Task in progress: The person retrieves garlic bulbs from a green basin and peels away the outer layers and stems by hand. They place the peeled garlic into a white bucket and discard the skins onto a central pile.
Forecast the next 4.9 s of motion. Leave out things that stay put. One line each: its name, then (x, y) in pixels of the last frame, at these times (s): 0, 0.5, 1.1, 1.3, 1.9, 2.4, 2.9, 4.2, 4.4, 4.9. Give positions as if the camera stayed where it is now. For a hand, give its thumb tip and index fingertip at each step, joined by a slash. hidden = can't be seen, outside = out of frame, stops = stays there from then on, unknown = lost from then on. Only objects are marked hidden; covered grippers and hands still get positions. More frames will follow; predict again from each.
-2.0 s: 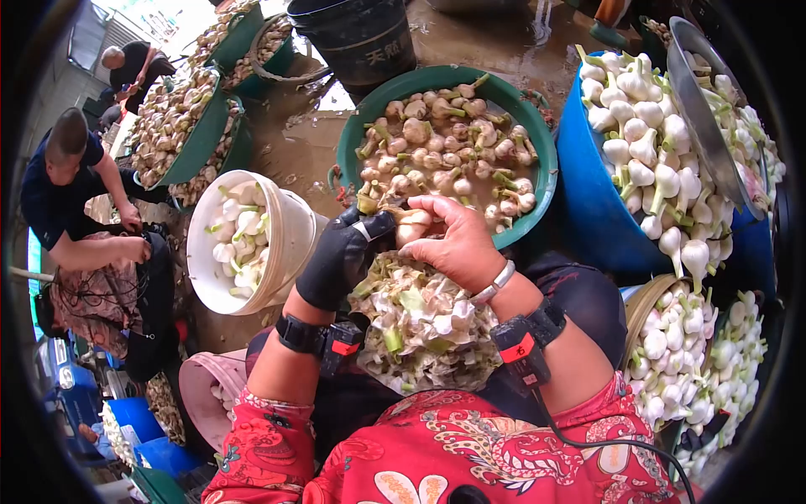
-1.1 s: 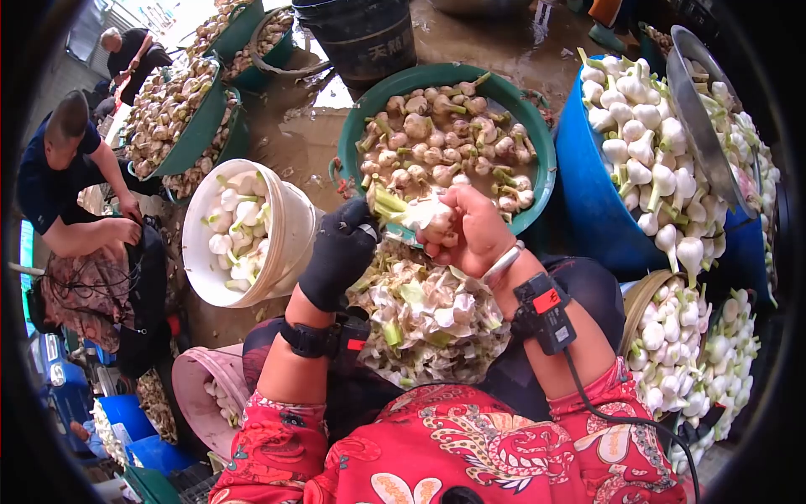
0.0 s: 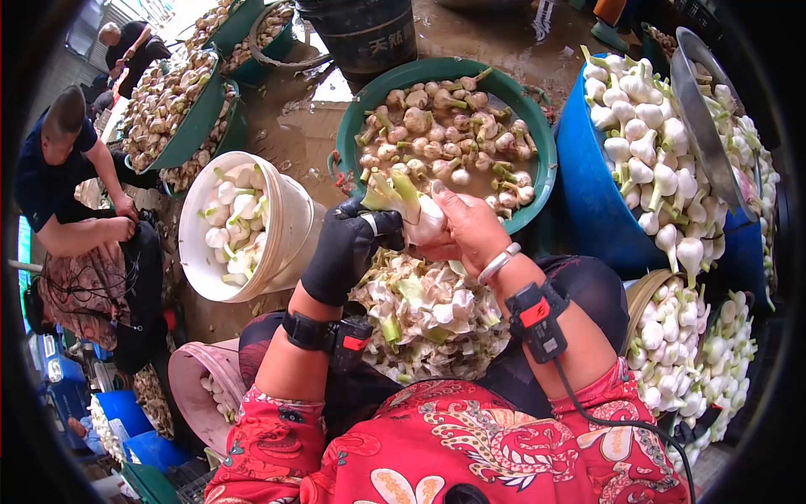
garlic bulb with green stem: (424, 220) (434, 241) (427, 207) (423, 202) (388, 198) (248, 214) hidden hidden hidden hidden
left hand: (390, 227)/(397, 214) (374, 220)/(376, 221) (414, 260)/(403, 253) (408, 222)/(404, 196) (355, 186)/(369, 172) (231, 206)/(229, 193) (408, 238)/(399, 214) (450, 223)/(452, 207) (453, 192)/(449, 196) (369, 199)/(386, 192)
right hand: (437, 186)/(422, 203) (444, 224)/(416, 230) (432, 208)/(420, 186) (426, 218)/(425, 182) (420, 291)/(412, 288) (401, 301)/(391, 286) (487, 196)/(481, 199) (526, 149)/(521, 141) (509, 159)/(504, 147) (403, 226)/(402, 181)

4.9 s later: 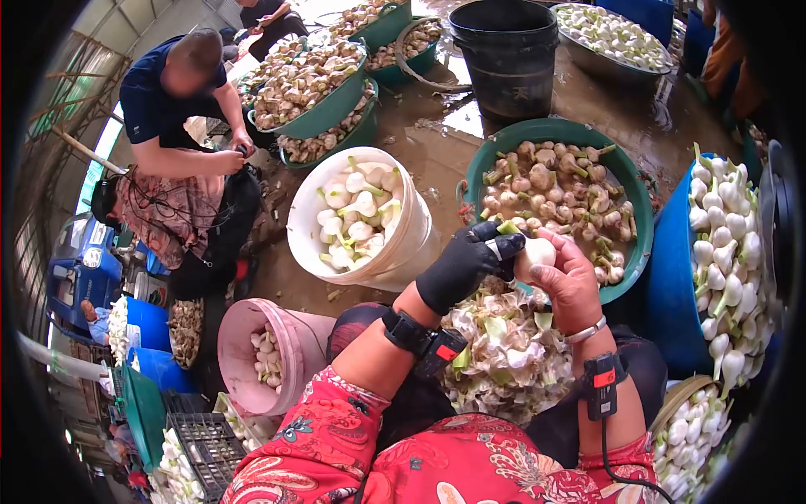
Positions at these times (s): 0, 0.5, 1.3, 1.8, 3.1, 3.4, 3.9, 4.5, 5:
large white garlic bulb: (534, 257) (537, 253) (553, 252) (562, 280) hidden hidden hidden hidden hidden
pinkish garlic bulb with green stem: hidden hidden hidden hidden hidden (519, 230) (543, 223) (553, 256) (562, 257)
left hand: (514, 239)/(525, 237) (513, 250)/(521, 243) (524, 253)/(536, 244) (515, 255)/(527, 241) (438, 208)/(443, 191) (509, 247)/(505, 225) (521, 224)/(524, 222) (535, 237)/(538, 239) (534, 253)/(539, 247)
right hand: (532, 271)/(538, 233) (533, 271)/(539, 227) (545, 259)/(568, 220) (581, 252)/(531, 269) (532, 329)/(528, 324) (580, 286)/(575, 273) (553, 265)/(567, 231) (541, 261)/(548, 238) (565, 251)/(562, 233)

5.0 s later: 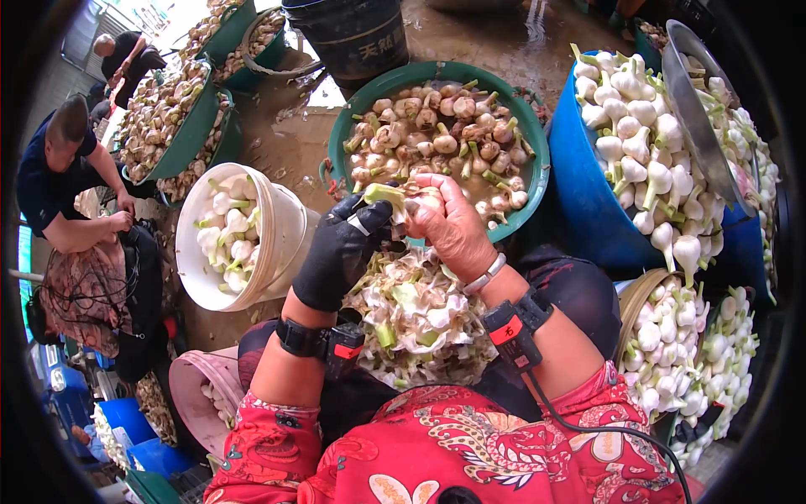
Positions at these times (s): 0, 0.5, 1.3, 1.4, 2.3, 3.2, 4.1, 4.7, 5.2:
pinkish garlic bulb with green stem: (422, 207) (411, 274) (351, 207) (359, 215) (335, 203) (308, 195) hidden hidden hidden
pale garlic bulb with green stem: hidden hidden hidden hidden hidden hidden (420, 206) (403, 212) (406, 217)
left hand: (386, 215)/(393, 205) (394, 239)/(400, 218) (331, 210)/(341, 195) (334, 210)/(344, 192) (334, 211)/(330, 184) (280, 203)/(285, 184) (400, 205)/(405, 197) (363, 209)/(374, 191) (370, 222)/(378, 216)
right hand: (416, 202)/(416, 180) (405, 242)/(392, 270) (407, 306)/(387, 298) (412, 288)/(401, 264) (464, 192)/(456, 191) (413, 308)/(411, 309) (436, 229)/(432, 189) (396, 231)/(400, 185) (410, 212)/(399, 196)

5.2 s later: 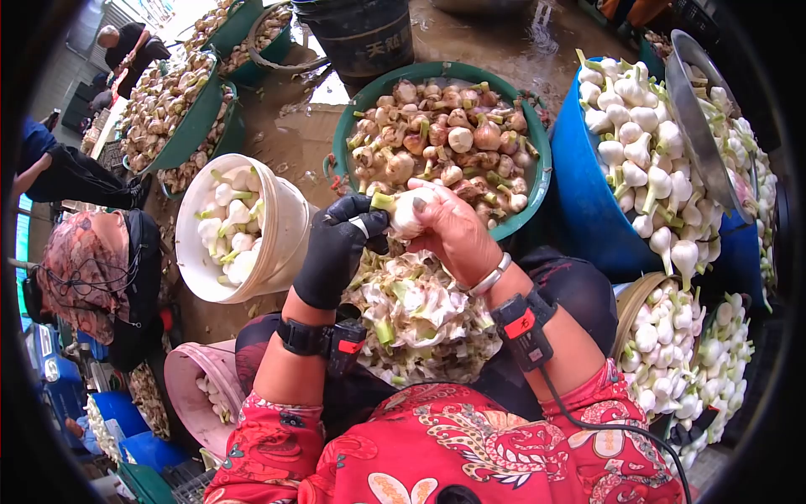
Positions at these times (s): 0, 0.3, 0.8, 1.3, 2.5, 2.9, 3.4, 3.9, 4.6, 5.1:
pale garlic bulb with green stem: (413, 212) (412, 241) (415, 224) (330, 180) (387, 196) (411, 236) (409, 234) (253, 176) hidden hidden
left hand: (378, 216)/(385, 210) (374, 233)/(385, 211) (384, 222)/(389, 207) (319, 201)/(323, 209) (362, 192)/(372, 184) (401, 228)/(405, 213) (388, 220)/(393, 212) (241, 193)/(242, 178) (397, 204)/(393, 199) (386, 213)/(399, 199)
right hand: (418, 206)/(406, 190) (422, 213)/(399, 233) (421, 201)/(402, 194) (443, 232)/(440, 227) (449, 223)/(452, 222) (432, 233)/(431, 225) (432, 241)/(436, 235) (458, 251)/(462, 249) (455, 237)/(457, 216) (406, 236)/(410, 189)

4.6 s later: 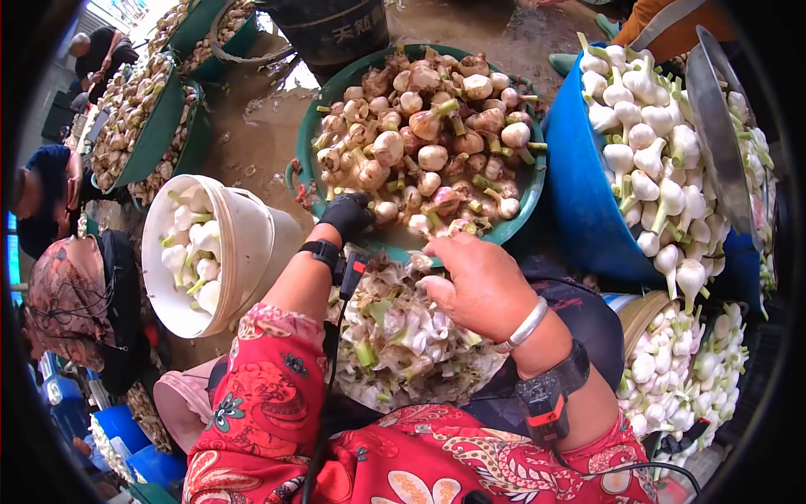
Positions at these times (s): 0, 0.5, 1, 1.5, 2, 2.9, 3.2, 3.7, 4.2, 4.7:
pinkish garlic bulb with long stem: hidden (382, 263) (385, 254) (412, 263) (386, 270) (374, 265) (377, 297) (390, 262) (337, 256) (388, 264)
left hand: (370, 216)/(366, 209) (343, 270)/(360, 244) (345, 265)/(356, 240) (307, 262)/(316, 252) (357, 291)/(369, 258) (336, 276)/(350, 257) (347, 287)/(353, 257) (334, 293)/(342, 251) (296, 264)/(314, 242) (336, 269)/(354, 257)
right hand: (433, 283)/(435, 255) (372, 291)/(374, 232) (371, 282)/(382, 219) (428, 226)/(398, 249) (396, 250)/(373, 258) (390, 244)/(372, 235) (380, 292)/(383, 299) (377, 287)/(375, 242) (399, 333)/(408, 329) (375, 291)/(375, 231)

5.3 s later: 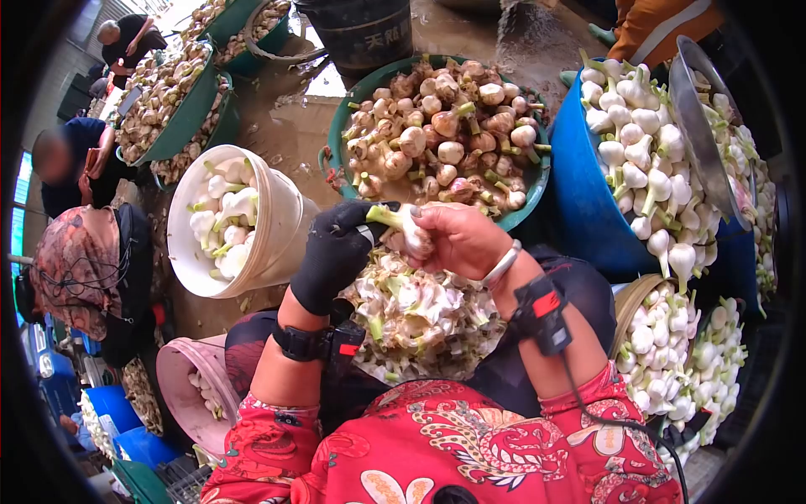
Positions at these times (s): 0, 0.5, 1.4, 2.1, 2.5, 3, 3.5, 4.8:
pinkish garlic bulb with long stem: (417, 231) (411, 231) (332, 200) hidden hidden hidden hidden hidden
small brownish garlic bulb: hidden hidden hidden hidden (405, 196) (406, 228) (408, 219) (415, 225)
left hand: (381, 224)/(389, 209) (388, 231)/(397, 204) (314, 208)/(328, 187) (363, 206)/(363, 194) (415, 210)/(409, 188) (375, 218)/(382, 195) (385, 207)/(395, 195) (391, 228)/(397, 206)
right hand: (415, 217)/(412, 232) (413, 209)/(405, 217) (391, 286)/(400, 266) (487, 156)/(481, 145) (468, 167)/(466, 165) (401, 226)/(393, 210) (400, 238)/(402, 201) (425, 206)/(407, 215)

